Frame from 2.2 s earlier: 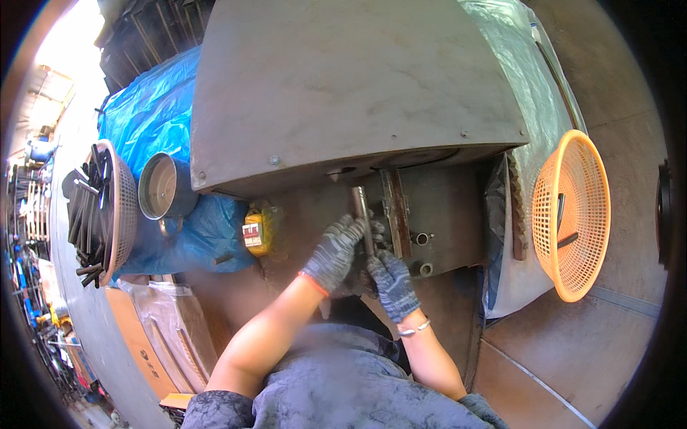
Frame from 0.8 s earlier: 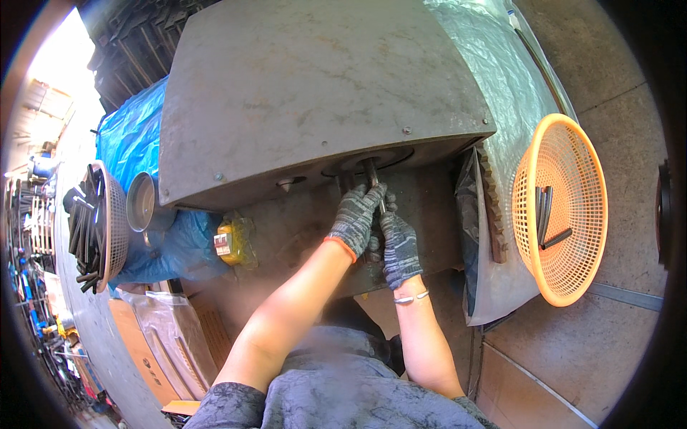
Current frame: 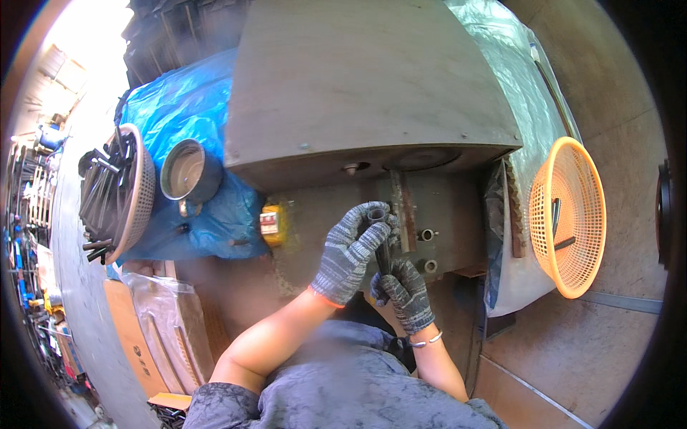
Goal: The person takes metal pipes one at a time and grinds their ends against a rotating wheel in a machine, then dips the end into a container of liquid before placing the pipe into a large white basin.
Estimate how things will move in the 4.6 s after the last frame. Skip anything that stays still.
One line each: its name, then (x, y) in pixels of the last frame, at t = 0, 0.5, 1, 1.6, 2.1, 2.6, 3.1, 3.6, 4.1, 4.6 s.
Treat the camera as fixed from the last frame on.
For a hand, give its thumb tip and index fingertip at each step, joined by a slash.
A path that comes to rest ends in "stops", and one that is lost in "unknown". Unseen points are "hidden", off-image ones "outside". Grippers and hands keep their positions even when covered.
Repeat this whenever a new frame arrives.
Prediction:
short metal pipe: (381, 242) (275, 258) (214, 266) (161, 277) (152, 274) (157, 253) (175, 248) (206, 252) (215, 248) (215, 244)
small black plug: (238, 242) (238, 242) (238, 242) (201, 253) (175, 260) (201, 271) (218, 282) (236, 294) (247, 290) (245, 284)
left hand: (382, 230)/(385, 212) (260, 243)/(263, 222) (177, 241)/(188, 226) (167, 283)/(164, 268) (163, 274)/(152, 257) (172, 273)/(172, 253) (153, 224)/(165, 212) (189, 219)/(208, 216) (197, 221)/(216, 214) (205, 221)/(220, 218)
right hand: (382, 280)/(384, 272) (294, 294)/(298, 285) (246, 292)/(244, 288) (198, 229)/(193, 219) (165, 272)/(161, 258) (183, 277)/(186, 262) (202, 289)/(209, 268) (229, 298)/(227, 274) (238, 297)/(234, 278) (239, 291)/(229, 281)

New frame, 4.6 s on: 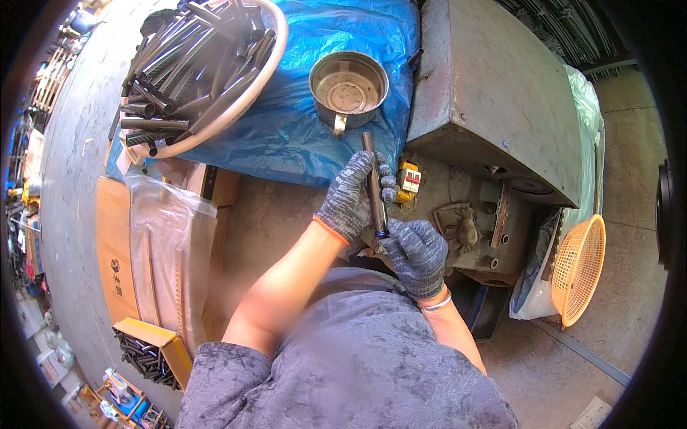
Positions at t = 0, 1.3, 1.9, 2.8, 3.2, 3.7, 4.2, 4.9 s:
left hand: (367, 153)/(383, 157) (388, 151)/(381, 152) (367, 150)/(390, 144) (360, 157)/(384, 153) (357, 157)/(380, 156) (361, 159)/(385, 153) (361, 161)/(385, 154) (354, 159)/(376, 159)
right hand: (387, 243)/(390, 230) (402, 218)/(404, 218) (387, 239)/(385, 229) (377, 243)/(391, 228) (378, 245)/(389, 226) (376, 247)/(389, 228) (377, 246)/(391, 229) (373, 240)/(386, 224)

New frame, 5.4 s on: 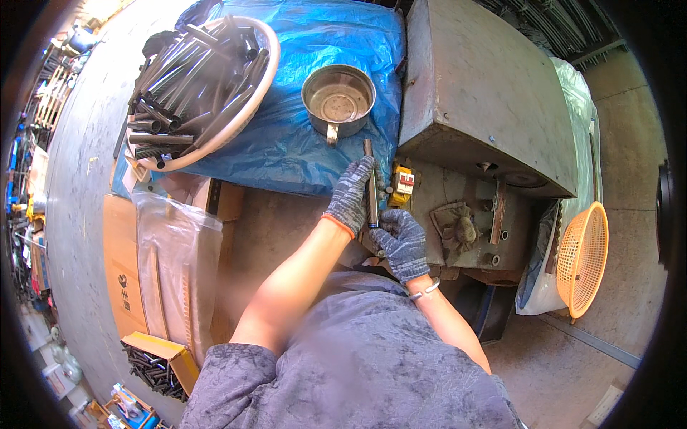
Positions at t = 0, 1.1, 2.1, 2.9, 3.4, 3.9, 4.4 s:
left hand: (368, 159)/(373, 164) (362, 157)/(377, 160) (355, 158)/(376, 159) (350, 160)/(374, 159) (346, 159)/(371, 157) (343, 156)/(363, 152) (375, 162)/(384, 163)
right hand: (374, 232)/(381, 219) (375, 229)/(381, 216) (371, 230)/(381, 217) (371, 230)/(380, 218) (368, 229)/(378, 216) (375, 233)/(383, 218) (395, 235)/(395, 224)

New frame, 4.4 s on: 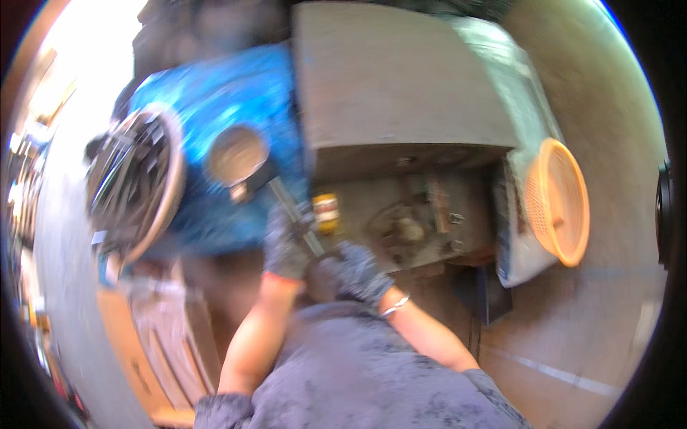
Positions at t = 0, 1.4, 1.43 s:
short metal pipe: (295, 217) (284, 263) (277, 263)
left hand: (281, 205)/(292, 202) (289, 263)/(285, 247) (279, 266)/(274, 251)
right hand: (322, 263)/(322, 253) (304, 260)/(297, 250) (294, 259)/(289, 249)

